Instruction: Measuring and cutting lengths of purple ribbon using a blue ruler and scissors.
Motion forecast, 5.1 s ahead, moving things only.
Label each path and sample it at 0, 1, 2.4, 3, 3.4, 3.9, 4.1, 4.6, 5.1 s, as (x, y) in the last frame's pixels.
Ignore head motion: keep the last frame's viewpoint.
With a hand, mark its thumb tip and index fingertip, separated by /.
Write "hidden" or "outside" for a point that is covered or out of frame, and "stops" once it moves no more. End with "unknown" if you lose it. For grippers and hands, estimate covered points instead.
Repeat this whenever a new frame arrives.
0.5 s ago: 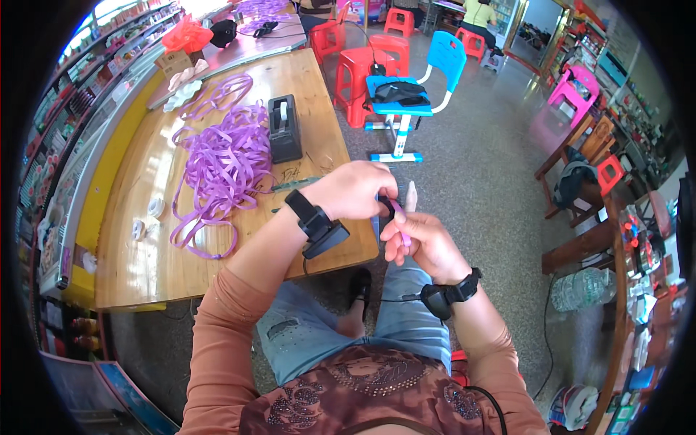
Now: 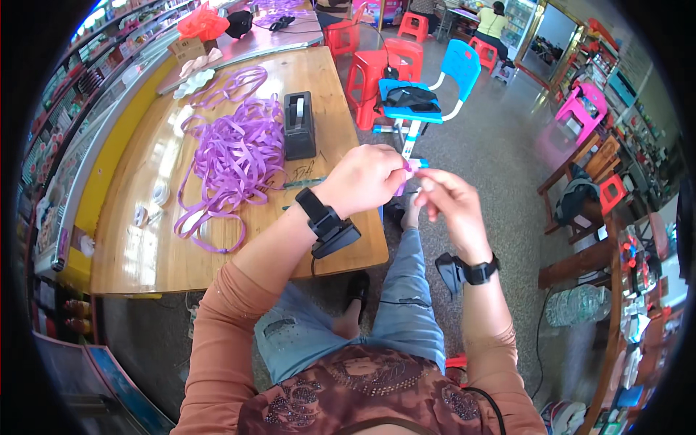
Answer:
short purple ribbon strip: (406, 176) (398, 170) (389, 170) (389, 189) stops
left hand: (404, 176)/(393, 178) (397, 161)/(405, 152) (385, 172)/(389, 168) (390, 171)/(381, 177) (391, 172)/(377, 181) stops
right hand: (429, 181)/(415, 181) (389, 187)/(395, 186) (387, 159)/(387, 159) (394, 185)/(391, 187) (387, 203)/(378, 199) (395, 208)/(387, 212) stops

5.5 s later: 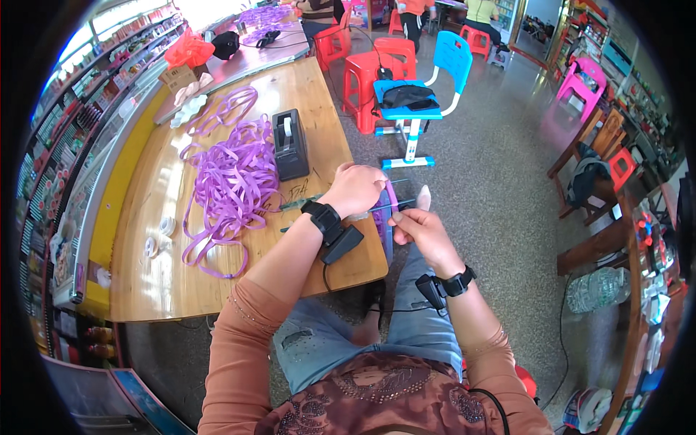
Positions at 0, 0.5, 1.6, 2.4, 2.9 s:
left hand: (380, 182)/(381, 187) (385, 179)/(383, 186) (399, 200)/(394, 196) (392, 183)/(394, 183) (385, 198)/(389, 194)

